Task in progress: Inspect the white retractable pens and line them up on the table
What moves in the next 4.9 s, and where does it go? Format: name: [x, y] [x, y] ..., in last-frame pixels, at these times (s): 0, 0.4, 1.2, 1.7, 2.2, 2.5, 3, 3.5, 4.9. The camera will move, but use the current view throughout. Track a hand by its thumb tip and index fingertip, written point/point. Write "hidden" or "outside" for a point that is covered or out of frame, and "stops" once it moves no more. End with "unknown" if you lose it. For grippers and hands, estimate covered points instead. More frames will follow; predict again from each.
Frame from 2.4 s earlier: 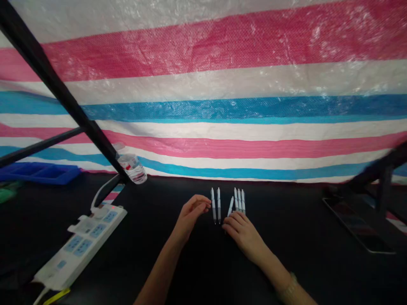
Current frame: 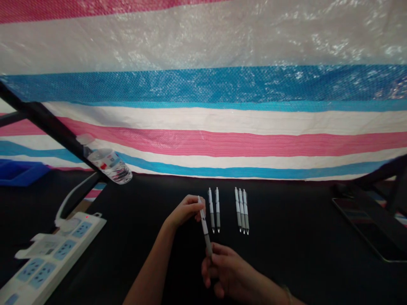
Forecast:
white retractable pen with grey grip: [205, 230] [206, 233] [205, 231] [199, 226] [206, 235] [206, 234] [206, 232] [205, 232] [206, 218]
left hand: [205, 206]/[202, 214] [205, 207]/[202, 215] [202, 202]/[200, 211] [192, 191]/[190, 201] [206, 213]/[203, 218] [203, 213]/[204, 218] [202, 210]/[202, 215] [203, 210]/[202, 215] [207, 204]/[208, 187]
right hand: [212, 251]/[205, 257] [211, 248]/[203, 258] [204, 276]/[207, 268] [206, 283]/[209, 269] [209, 261]/[210, 262] [210, 250]/[207, 263] [214, 242]/[203, 255] [211, 248]/[209, 260] [215, 236]/[200, 249]

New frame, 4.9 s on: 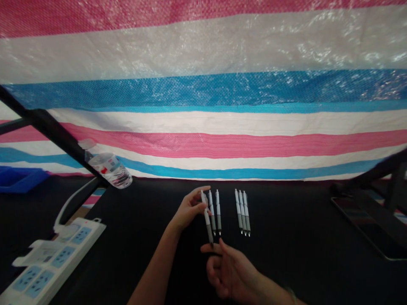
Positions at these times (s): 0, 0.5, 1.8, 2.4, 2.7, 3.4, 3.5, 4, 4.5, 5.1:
white retractable pen with grey grip: [207, 219] [204, 217] [203, 213] [207, 211] [208, 212] [212, 212] [211, 212] [217, 204] stops
white retractable pen with grey grip: [212, 213] [212, 213] [212, 213] [212, 213] [212, 213] [215, 212] [215, 211] [221, 204] stops
white retractable pen with grey grip: [218, 212] [218, 212] [218, 212] [218, 212] [218, 212] [219, 212] [219, 211] [225, 203] stops
left hand: [208, 206]/[209, 189] [206, 199]/[202, 189] [206, 198]/[202, 186] [202, 200]/[207, 192] [204, 209]/[212, 204] [218, 244]/[225, 217] [219, 242]/[225, 217] [228, 232]/[230, 206] [228, 228]/[230, 208] [228, 225]/[230, 208]
right hand: [216, 238]/[202, 252] [216, 241]/[200, 245] [215, 253]/[202, 251] [215, 253]/[203, 255] [212, 258]/[204, 260] [212, 267]/[207, 266] [212, 268]/[207, 267] [219, 247]/[216, 251] [246, 240]/[228, 225] [233, 237]/[230, 240]

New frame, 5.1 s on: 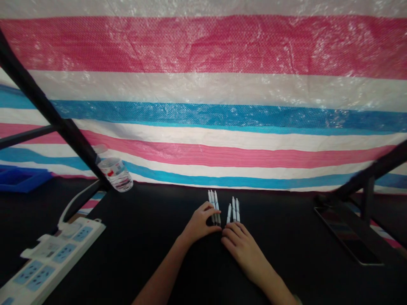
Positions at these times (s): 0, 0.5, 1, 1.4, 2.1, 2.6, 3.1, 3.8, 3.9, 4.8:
white retractable pen with grey grip: [228, 221] [244, 220] [214, 231] [217, 232] [213, 232] [212, 233] [211, 233] [206, 228] [208, 230] [212, 232]
left hand: [220, 229]/[223, 213] [204, 208]/[205, 201] [207, 218]/[207, 216] [209, 215]/[212, 222] [206, 212]/[208, 219] [206, 211]/[208, 219] [206, 211]/[207, 219] [194, 202]/[196, 208] [199, 206]/[201, 213] [205, 210]/[207, 216]
right hand: [225, 240]/[221, 242] [251, 222]/[257, 228] [221, 239]/[210, 248] [218, 244]/[213, 245] [217, 245]/[217, 253] [218, 245]/[216, 251] [216, 250]/[217, 258] [214, 263]/[219, 260] [214, 260]/[219, 259] [219, 241]/[217, 255]

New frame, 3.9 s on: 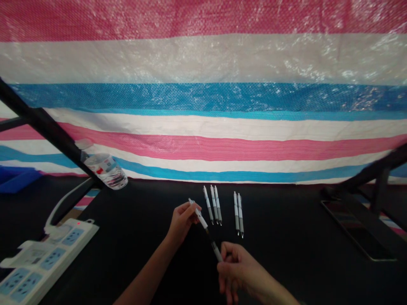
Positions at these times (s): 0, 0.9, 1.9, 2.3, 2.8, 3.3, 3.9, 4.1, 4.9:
white retractable pen with grey grip: [208, 232] [212, 234] [213, 233] [214, 228] [208, 227] [208, 225] [206, 224] [206, 225] [207, 207]
left hand: [198, 204]/[200, 211] [205, 210]/[207, 215] [206, 211]/[208, 216] [208, 214]/[212, 211] [210, 214]/[203, 199] [207, 212]/[200, 198] [206, 211]/[199, 197] [206, 210]/[199, 198] [209, 219]/[208, 198]
right hand: [215, 264]/[221, 260] [220, 243]/[218, 255] [221, 242]/[219, 261] [223, 239]/[218, 259] [219, 243]/[213, 249] [217, 245]/[214, 249] stops

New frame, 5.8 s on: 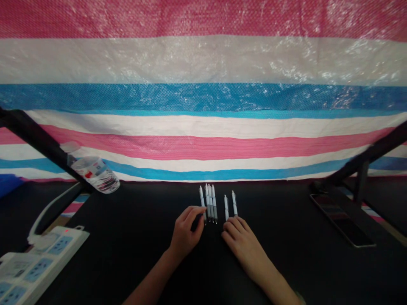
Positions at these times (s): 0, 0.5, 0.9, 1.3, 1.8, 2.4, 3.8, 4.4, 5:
white retractable pen with grey grip: [227, 216] [234, 221] [210, 227] [211, 232] [211, 230] [207, 231] [206, 229] [200, 223] [207, 230]
left hand: [202, 217]/[209, 212] [202, 213]/[201, 203] [202, 213]/[203, 215] [203, 215]/[202, 221] [204, 215]/[204, 220] [198, 210]/[197, 217] [195, 207]/[194, 214] [180, 200]/[179, 206] [197, 210]/[197, 219]
right hand: [225, 235]/[222, 238] [245, 224]/[250, 225] [220, 237]/[212, 241] [217, 239]/[210, 252] [218, 241]/[213, 253] [219, 236]/[212, 258] [218, 235]/[214, 248] [216, 244]/[225, 246] [215, 242]/[223, 246]

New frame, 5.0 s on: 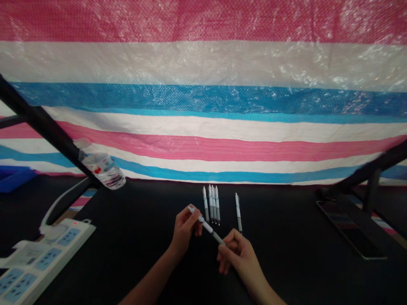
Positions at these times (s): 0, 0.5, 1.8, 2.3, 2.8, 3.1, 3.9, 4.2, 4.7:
white retractable pen with grey grip: [211, 230] [209, 229] [211, 229] [204, 223] [206, 229] [207, 228] [205, 227] [206, 226] [201, 219]
left hand: [200, 210]/[200, 219] [196, 208]/[197, 216] [203, 210]/[202, 216] [206, 212]/[204, 200] [209, 215]/[203, 201] [209, 215]/[202, 202] [207, 214]/[201, 201] [208, 213]/[200, 198] [201, 208]/[195, 193]
right hand: [218, 243]/[225, 248] [221, 238]/[222, 248] [221, 239]/[218, 258] [221, 238]/[212, 245] [219, 240]/[212, 247] stops

